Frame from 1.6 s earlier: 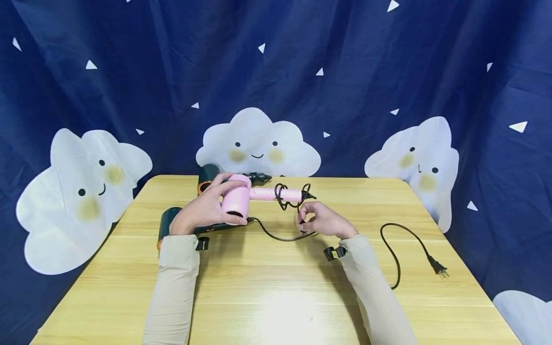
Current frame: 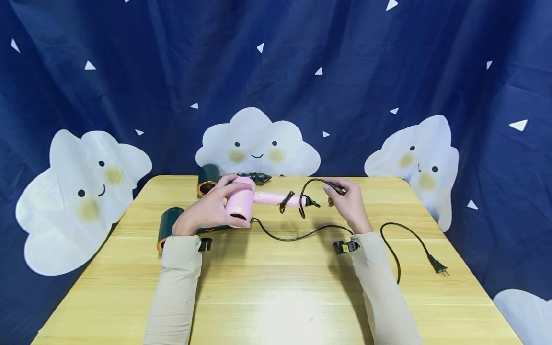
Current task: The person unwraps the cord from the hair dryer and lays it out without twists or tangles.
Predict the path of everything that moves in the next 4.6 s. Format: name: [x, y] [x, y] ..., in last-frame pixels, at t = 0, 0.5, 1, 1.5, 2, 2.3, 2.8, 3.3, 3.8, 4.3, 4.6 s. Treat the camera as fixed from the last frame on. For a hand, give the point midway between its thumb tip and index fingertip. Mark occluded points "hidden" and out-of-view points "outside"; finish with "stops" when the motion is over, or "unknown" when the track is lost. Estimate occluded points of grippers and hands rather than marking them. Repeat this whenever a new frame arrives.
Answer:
pink hair dryer with black cord: [248, 198] [247, 198] [246, 197] [246, 196] [244, 196] [244, 196] [243, 193] [237, 190] stops
left hand: [248, 208] [248, 208] [247, 207] [247, 206] [245, 205] [245, 205] [241, 203] [236, 199] stops
right hand: [322, 184] [321, 177] [311, 185] [305, 195] [300, 198] [296, 209] [290, 222] [288, 237] [297, 233] [306, 216] [310, 208]

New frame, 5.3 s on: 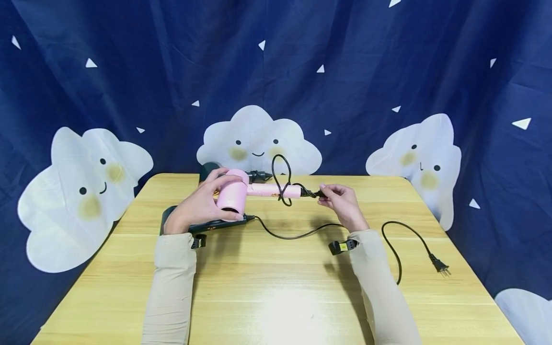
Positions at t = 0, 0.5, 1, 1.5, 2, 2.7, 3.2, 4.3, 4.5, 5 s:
right hand: [319, 188] [327, 180] [317, 178] [308, 188] [311, 190] [317, 183] [321, 187] [321, 176] stops

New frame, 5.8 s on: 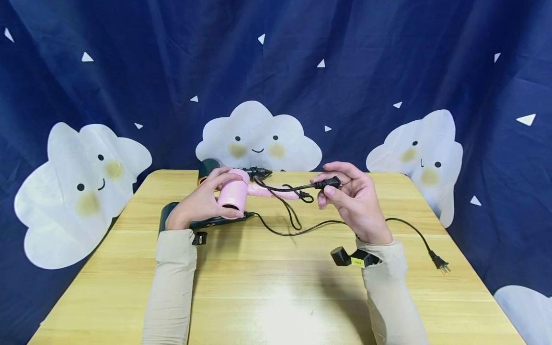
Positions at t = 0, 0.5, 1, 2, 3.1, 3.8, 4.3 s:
pink hair dryer with black cord: [241, 190] [239, 189] [235, 187] [232, 186] [243, 191] [253, 200] [254, 202]
left hand: [240, 197] [236, 195] [232, 193] [229, 192] [241, 199] [252, 207] [254, 209]
right hand: [324, 178] [316, 181] [317, 191] [321, 176] [320, 176] [340, 162] [368, 175]

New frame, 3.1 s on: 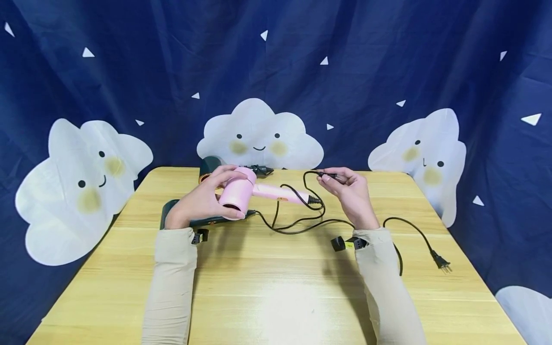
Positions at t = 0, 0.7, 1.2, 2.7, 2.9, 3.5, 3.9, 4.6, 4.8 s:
pink hair dryer with black cord: [245, 190] [255, 199] [256, 201] [222, 199] [209, 206] [193, 232] [189, 246] [188, 253] [186, 254]
left hand: [243, 198] [253, 205] [256, 207] [218, 203] [205, 212] [189, 242] [185, 257] [185, 263] [182, 264]
right hand: [323, 175] [343, 161] [372, 175] [482, 183] [466, 188] [448, 217] [433, 232] [431, 242] [425, 243]

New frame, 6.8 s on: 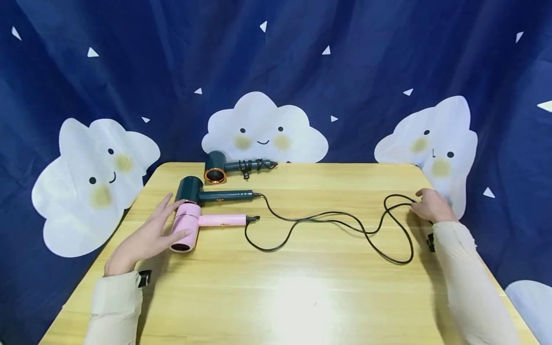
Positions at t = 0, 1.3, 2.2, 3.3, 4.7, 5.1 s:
pink hair dryer with black cord: [193, 223] [182, 220] stops
dark green hair dryer with copper trim: [223, 167] [224, 166] [227, 166] [232, 170] [252, 164] [256, 167]
left hand: [184, 217] [212, 158] [215, 164] [214, 166] [233, 162] [240, 166]
right hand: [418, 199] [292, 166] [278, 156] [274, 170] [305, 159] [315, 161]

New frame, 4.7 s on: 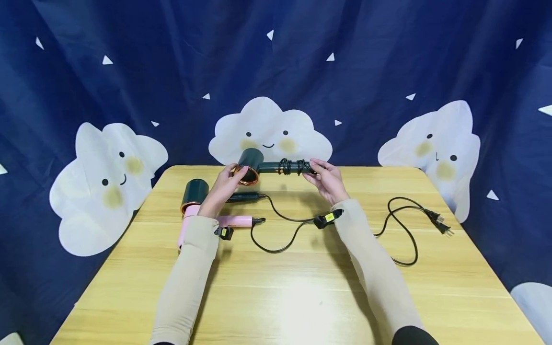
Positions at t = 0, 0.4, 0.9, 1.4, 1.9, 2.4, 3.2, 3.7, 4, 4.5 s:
dark green hair dryer with copper trim: [258, 167] [261, 169] [259, 177] [256, 185] [253, 189] [255, 192] [262, 197] [265, 200] stops
left hand: [239, 165] [246, 168] [250, 176] [253, 185] [253, 189] [255, 194] [262, 199] [265, 202] stops
right hand: [309, 161] [319, 164] [319, 172] [313, 177] [312, 181] [316, 182] [303, 194] [303, 197] [305, 196] [313, 189]

